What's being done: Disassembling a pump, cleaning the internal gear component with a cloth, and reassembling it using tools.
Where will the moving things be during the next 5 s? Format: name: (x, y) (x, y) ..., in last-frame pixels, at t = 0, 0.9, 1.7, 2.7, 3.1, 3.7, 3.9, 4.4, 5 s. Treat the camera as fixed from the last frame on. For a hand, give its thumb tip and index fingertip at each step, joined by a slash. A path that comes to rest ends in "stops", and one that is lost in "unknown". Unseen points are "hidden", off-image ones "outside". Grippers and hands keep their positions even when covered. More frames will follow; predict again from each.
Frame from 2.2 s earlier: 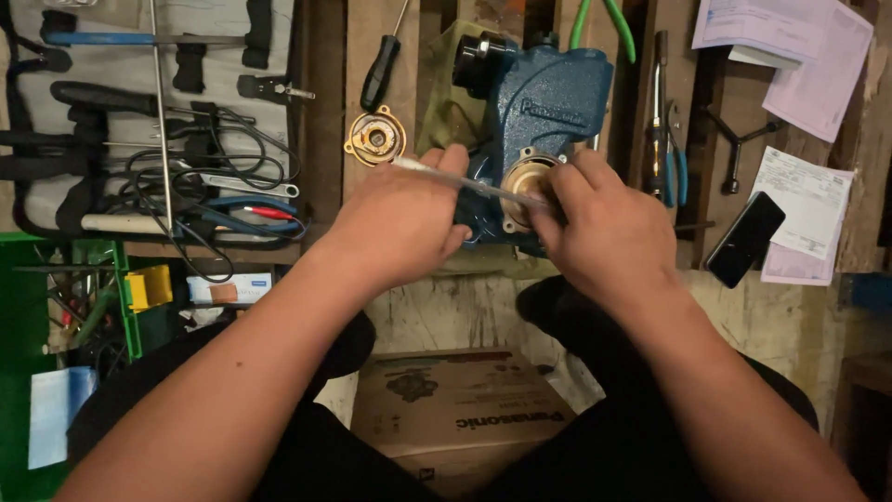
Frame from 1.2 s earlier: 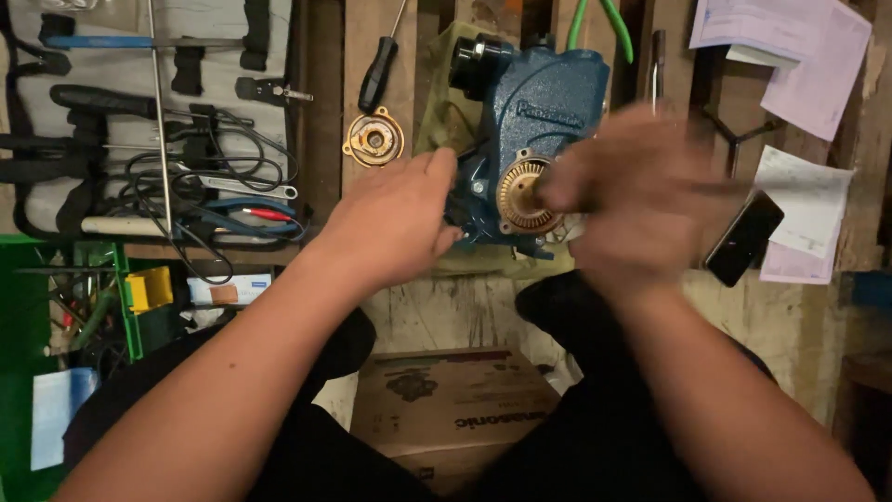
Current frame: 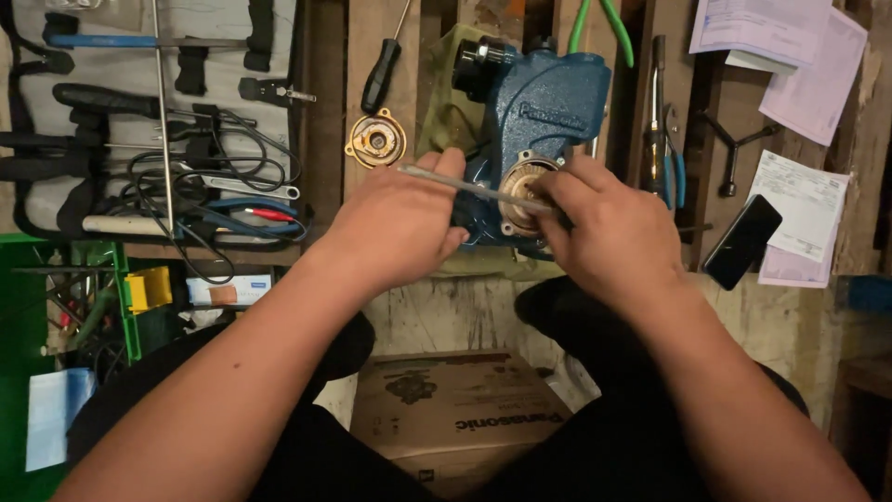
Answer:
long flathead screwdriver with dark handle: (519, 201) (520, 196) (518, 195) (515, 200) (506, 205) (505, 206) (507, 195) (664, 146) (684, 211)
left hand: (463, 234)/(453, 174) (463, 233)/(450, 182) (463, 235)/(447, 187) (457, 231)/(448, 183) (364, 213)/(367, 179) (371, 172)/(358, 132) (376, 156)/(340, 124) (381, 153)/(350, 121) (387, 163)/(345, 132)
right hand: (536, 213)/(540, 179) (534, 213)/(536, 189) (537, 212)/(549, 197) (534, 212)/(544, 194) (530, 224)/(538, 193) (528, 218)/(541, 193) (524, 210)/(545, 197) (641, 161)/(650, 176) (647, 225)/(664, 224)

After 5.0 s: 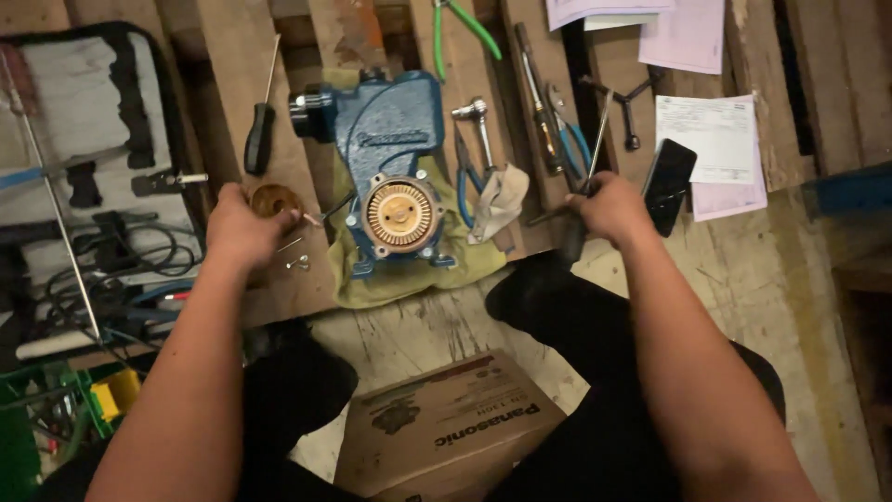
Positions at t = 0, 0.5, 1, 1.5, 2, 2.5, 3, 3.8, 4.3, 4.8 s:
long flathead screwdriver with dark handle: (590, 179) (583, 186) (580, 184) (576, 196) stops
round brass pump cover: (275, 206) (241, 195) (304, 254) (364, 271) (383, 290) (386, 303) (409, 350) (415, 347) (414, 354) (398, 337)
left hand: (296, 216)/(251, 199) (260, 202)/(227, 186) (229, 233)/(282, 214) (301, 239)/(352, 235) (356, 250)/(401, 258) (370, 249)/(403, 260) (408, 307)/(393, 335) (409, 293)/(397, 327) (407, 293)/(404, 330) (388, 274)/(411, 296)
right hand: (560, 202)/(580, 195) (563, 201)/(591, 188) (559, 200)/(591, 189) (551, 153)/(568, 139) (412, 278)/(389, 245) (406, 275)/(402, 254) (409, 322)/(431, 325) (416, 310)/(430, 310) (422, 317)/(432, 323) (411, 317)/(398, 305)

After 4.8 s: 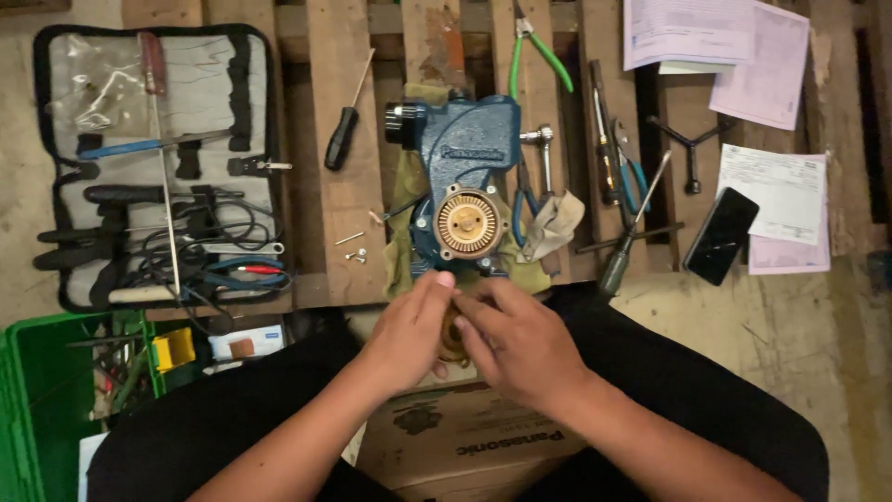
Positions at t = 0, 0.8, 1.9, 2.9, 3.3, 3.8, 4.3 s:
round brass pump cover: (454, 335) (463, 344) (467, 354) (428, 280) (420, 269) (435, 267) (424, 277)
off-white cleaning cloth: (553, 226) (553, 226) (553, 226) (553, 226) (552, 224) (563, 259) (441, 260)
left hand: (453, 276)/(466, 301) (464, 291)/(464, 319) (472, 293)/(493, 335) (395, 235)/(439, 260) (385, 225)/(431, 242) (389, 222)/(457, 236) (406, 242)/(456, 257)
right hand: (465, 319)/(454, 306) (474, 320)/(473, 317) (482, 344)/(478, 320) (527, 126)/(526, 135) (540, 227)/(565, 232) (609, 236)/(605, 248) (456, 295)/(451, 254)

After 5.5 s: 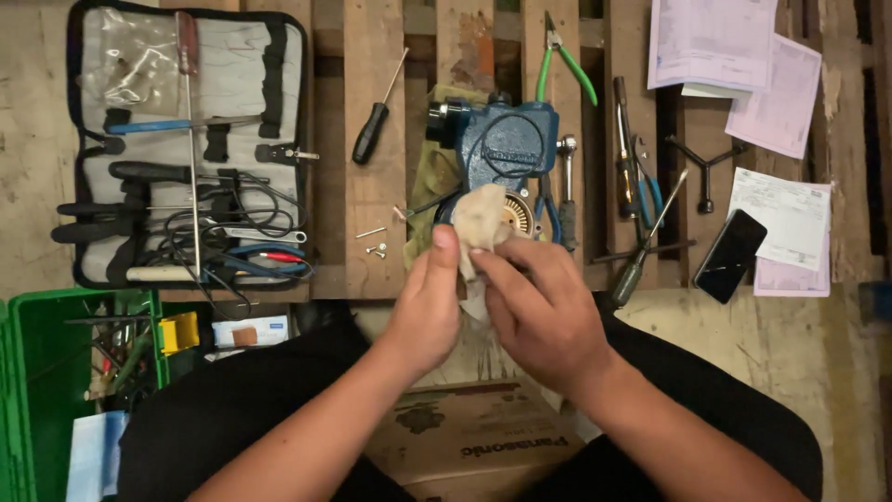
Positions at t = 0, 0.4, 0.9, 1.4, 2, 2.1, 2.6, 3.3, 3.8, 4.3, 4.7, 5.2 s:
round brass pump cover: (461, 272) (450, 247) (451, 249) (457, 250) (442, 237) (449, 232) (470, 254) (470, 246) (482, 260) (518, 240) (518, 201) (482, 169)
off-white cleaning cloth: (481, 233) (498, 278) (480, 249) (478, 254) (462, 265) (459, 270) (501, 283) (465, 275) (509, 271) (531, 249) (542, 223) (490, 197)
left hand: (438, 233)/(501, 245) (396, 208)/(472, 200) (415, 221)/(478, 202) (434, 245)/(495, 228) (405, 229)/(461, 197) (411, 234)/(459, 197) (414, 231)/(490, 204) (424, 239)/(501, 237) (430, 230)/(525, 229) (492, 204)/(539, 196) (482, 166)/(536, 159) (451, 153)/(504, 147)
right hand: (491, 270)/(476, 254) (516, 279)/(520, 280) (491, 266)/(481, 232) (488, 260)/(480, 251) (459, 284)/(460, 253) (466, 280)/(458, 250) (531, 270)/(531, 249) (468, 281)/(448, 269) (525, 262)/(521, 246) (530, 260)/(517, 214) (552, 214)/(539, 186) (508, 198)/(486, 167)

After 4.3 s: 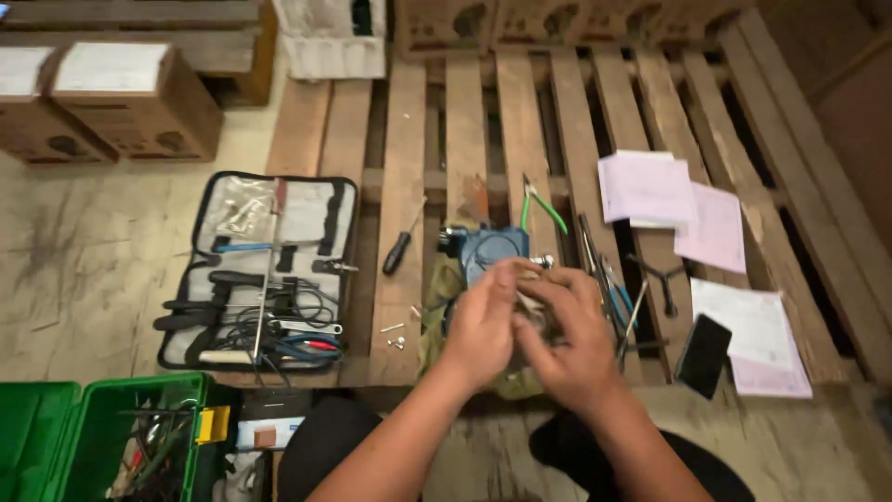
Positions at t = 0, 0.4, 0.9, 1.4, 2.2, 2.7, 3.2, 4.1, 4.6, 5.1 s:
round brass pump cover: (523, 300) (526, 280) (501, 256) (493, 261) (483, 298) (480, 282) (484, 257) (480, 266) (490, 268) (491, 270)
off-white cleaning cloth: (531, 307) (542, 295) (506, 272) (497, 287) (521, 301) (515, 287) (524, 293) (503, 288) (505, 296) (508, 270)
left hand: (505, 271)/(538, 275) (502, 254)/(538, 255) (482, 244)/(517, 245) (471, 245)/(512, 260) (471, 242)/(494, 289) (456, 239)/(483, 265) (458, 241)/(479, 229) (454, 243)/(498, 236) (469, 248)/(515, 241) (471, 250)/(520, 234)
right hand: (531, 316)/(523, 284) (548, 290)/(540, 271) (517, 274)/(504, 253) (509, 285)/(495, 265) (521, 286)/(520, 260) (516, 290)/(508, 269) (528, 279)/(530, 257) (492, 298)/(492, 275) (496, 304)/(492, 293) (498, 289)/(498, 263)

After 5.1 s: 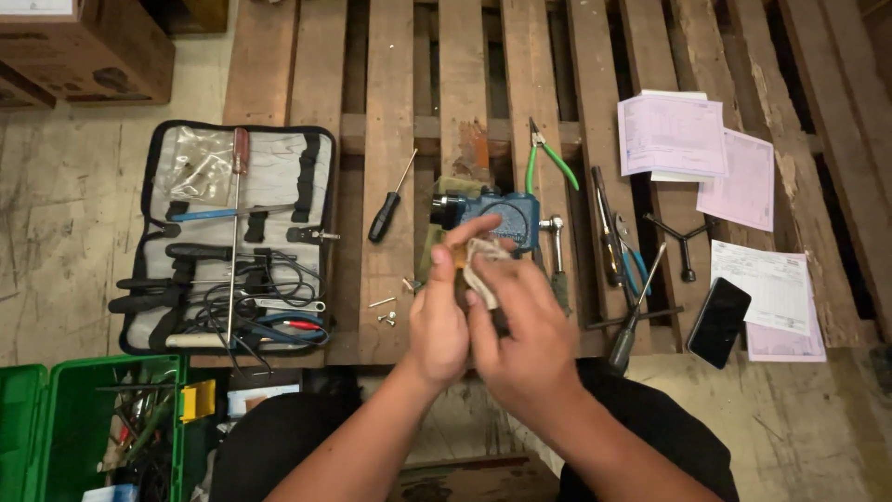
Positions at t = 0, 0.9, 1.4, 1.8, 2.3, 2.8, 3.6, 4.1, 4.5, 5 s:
off-white cleaning cloth: (485, 268) (488, 272) (485, 250) (494, 249) (492, 269) (475, 271) (476, 312) (488, 322) (485, 260) (468, 275)
left hand: (438, 250)/(497, 220) (409, 227)/(469, 199) (428, 237)/(485, 205) (437, 235)/(487, 206) (425, 247)/(474, 213) (411, 241)/(467, 207) (429, 265)/(478, 216) (433, 258)/(493, 229) (431, 240)/(503, 217) (410, 249)/(500, 231)
right hand: (475, 291)/(472, 261) (493, 281)/(489, 270) (485, 269)/(481, 255) (494, 264)/(488, 249) (478, 269)/(476, 252) (472, 283)/(468, 260) (481, 306)/(469, 280) (482, 308)/(476, 319) (493, 282)/(484, 258) (476, 289)/(465, 274)

